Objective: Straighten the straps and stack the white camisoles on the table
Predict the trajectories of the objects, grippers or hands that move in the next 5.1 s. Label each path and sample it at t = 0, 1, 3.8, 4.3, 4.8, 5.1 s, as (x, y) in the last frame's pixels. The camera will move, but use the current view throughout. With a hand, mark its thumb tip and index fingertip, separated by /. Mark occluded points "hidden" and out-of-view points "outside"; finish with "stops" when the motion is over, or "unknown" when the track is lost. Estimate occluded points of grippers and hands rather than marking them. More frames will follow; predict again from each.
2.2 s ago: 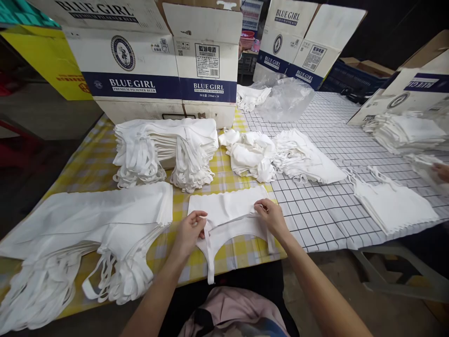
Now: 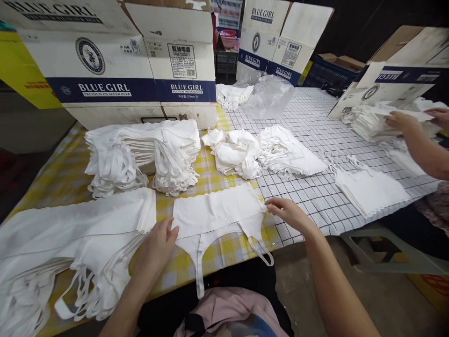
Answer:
white camisole: (219, 217) (204, 184) (62, 239) (76, 222) (76, 222) hidden
left hand: (178, 228)/(175, 222) (147, 195)/(151, 194) outside unknown
right hand: (268, 208)/(265, 208) (268, 172)/(264, 172) (139, 201)/(141, 203) (163, 205)/(159, 198) (241, 184)/(238, 178) (244, 182)/(241, 180)

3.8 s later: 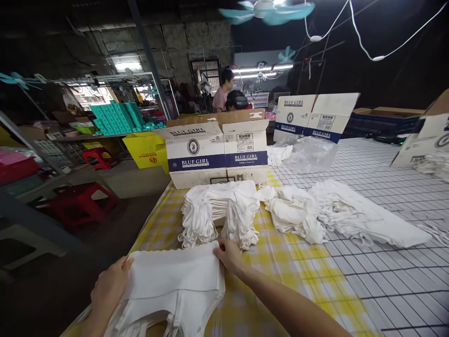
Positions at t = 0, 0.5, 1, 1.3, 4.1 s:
white camisole: (174, 279) (184, 264) (184, 264) hidden hidden
small bundle of white fabric pieces: (291, 213) (291, 213) (291, 213) (291, 213) (285, 206)
right hand: (218, 251)/(220, 254) (239, 259)/(235, 251) (316, 247)/(310, 238) (317, 244)/(313, 241) (309, 248)/(304, 243)

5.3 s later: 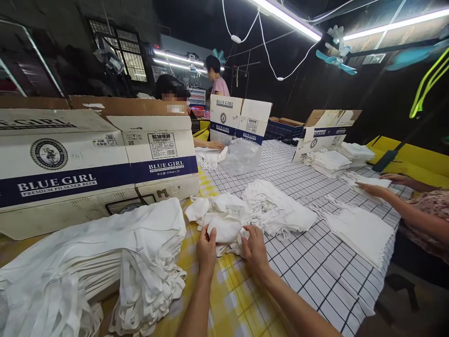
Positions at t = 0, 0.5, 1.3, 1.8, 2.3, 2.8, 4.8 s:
small bundle of white fabric pieces: (224, 229) (219, 230) (246, 246) (261, 243) (258, 242) (265, 251) (223, 226)
left hand: (214, 229)/(211, 225) (213, 228)/(213, 227) (236, 235)/(233, 230) (252, 232)/(243, 226) (245, 231)/(237, 225) (247, 244)/(244, 234) (230, 257)/(221, 246)
right hand: (246, 238)/(243, 229) (229, 231)/(227, 233) (257, 238)/(254, 240) (266, 236)/(259, 235) (264, 240)/(254, 244) (273, 248)/(263, 243) unknown

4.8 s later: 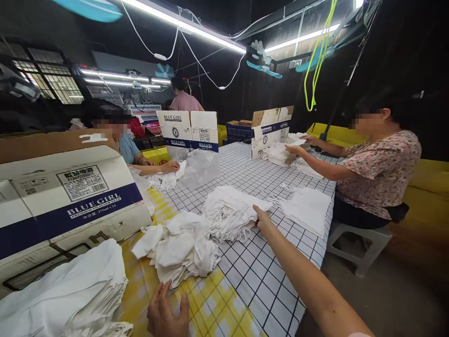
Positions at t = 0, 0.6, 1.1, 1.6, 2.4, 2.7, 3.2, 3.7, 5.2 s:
thick stack of white camisoles: hidden (233, 211) (233, 211) (238, 216) (271, 246) (270, 244) (271, 244) (277, 247) outside
left hand: (182, 290)/(171, 281) (180, 293)/(172, 284) (178, 294)/(173, 284) (177, 298)/(172, 286) (233, 233)/(228, 222) (243, 209)/(238, 205) unknown

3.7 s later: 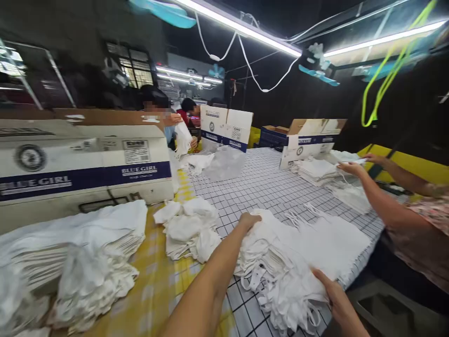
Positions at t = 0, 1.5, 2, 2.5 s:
thick stack of white camisoles: (281, 265) outside outside outside
white camisole: hidden outside (162, 331) (168, 335)
left hand: (258, 217)/(255, 216) outside unknown
right hand: (313, 268)/(314, 269) outside/(188, 325) (208, 308)/(204, 311) (214, 287)/(217, 287)

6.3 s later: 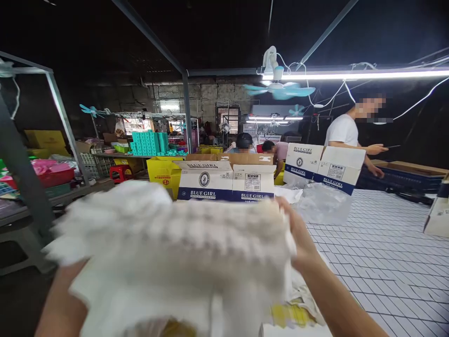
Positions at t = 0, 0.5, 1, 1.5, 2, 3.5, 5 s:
stack of white camisoles: (179, 257) (220, 233) (219, 233) (222, 229) (219, 235) (224, 235) (224, 235)
white camisole: (295, 330) (295, 330) (295, 330) (295, 330) (295, 330) outside outside
right hand: (259, 233)/(258, 209) (251, 223)/(249, 224) (248, 226)/(248, 228) (242, 209)/(241, 204) (232, 223)/(231, 218) outside outside

